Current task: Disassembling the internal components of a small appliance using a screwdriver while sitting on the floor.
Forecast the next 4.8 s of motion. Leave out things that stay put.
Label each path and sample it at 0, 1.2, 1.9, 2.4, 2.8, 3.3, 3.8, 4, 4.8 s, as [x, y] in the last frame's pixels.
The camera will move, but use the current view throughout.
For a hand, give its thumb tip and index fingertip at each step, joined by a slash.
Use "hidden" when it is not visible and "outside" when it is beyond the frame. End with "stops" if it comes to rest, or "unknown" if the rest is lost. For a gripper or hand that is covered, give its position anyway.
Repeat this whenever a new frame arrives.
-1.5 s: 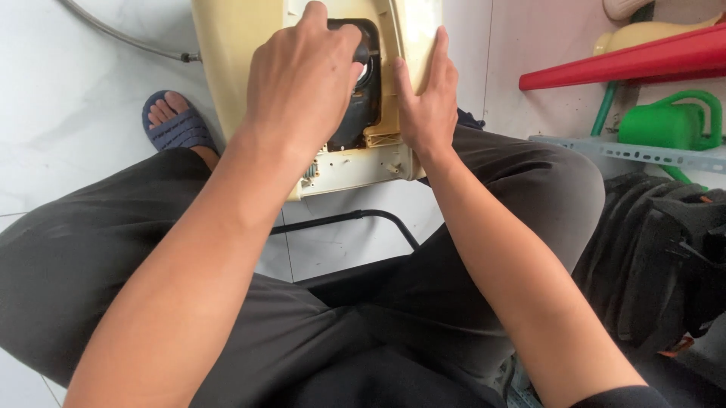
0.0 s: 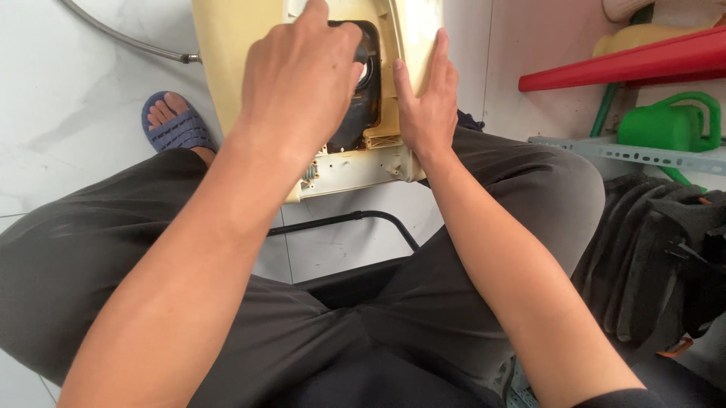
black and orange screwdriver: hidden [290, 71] [300, 81] [362, 78] [363, 71] hidden hidden hidden hidden
yellowed cream plastic appliance: [318, 76] [326, 66] [299, 60] [329, 62] [321, 53] [318, 64] [320, 70] stops
left hand: [348, 64]/[336, 55] [282, 91]/[278, 62] [301, 105]/[289, 73] [356, 94]/[349, 68] [355, 81]/[347, 65] [345, 85]/[338, 72] [351, 74]/[352, 42] [349, 71]/[346, 46] [346, 61]/[339, 50]
right hand: [398, 68]/[443, 33] [385, 78]/[421, 43] [355, 80]/[403, 48] [397, 65]/[443, 31] stops

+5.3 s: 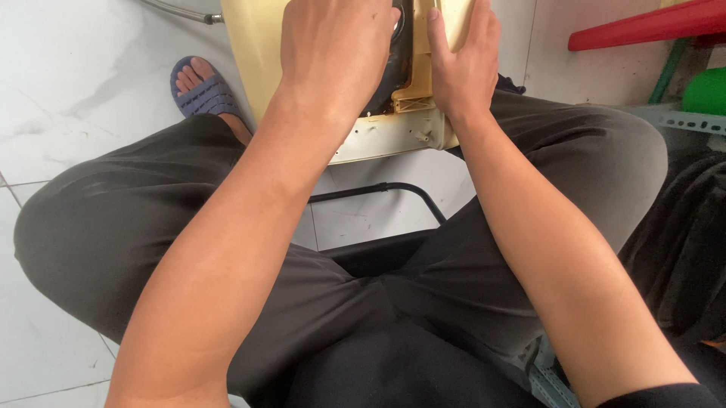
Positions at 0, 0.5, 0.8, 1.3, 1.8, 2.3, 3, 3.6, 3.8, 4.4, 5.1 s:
left hand: [382, 6]/[376, 3] [373, 5]/[362, 21] [377, 3]/[365, 11] [365, 5]/[369, 10] [379, 1]/outside [373, 3]/[362, 7] [374, 14]/outside [377, 30]/[377, 19] [383, 32]/[379, 23] [376, 58]/[374, 53] [374, 50]/[366, 25]

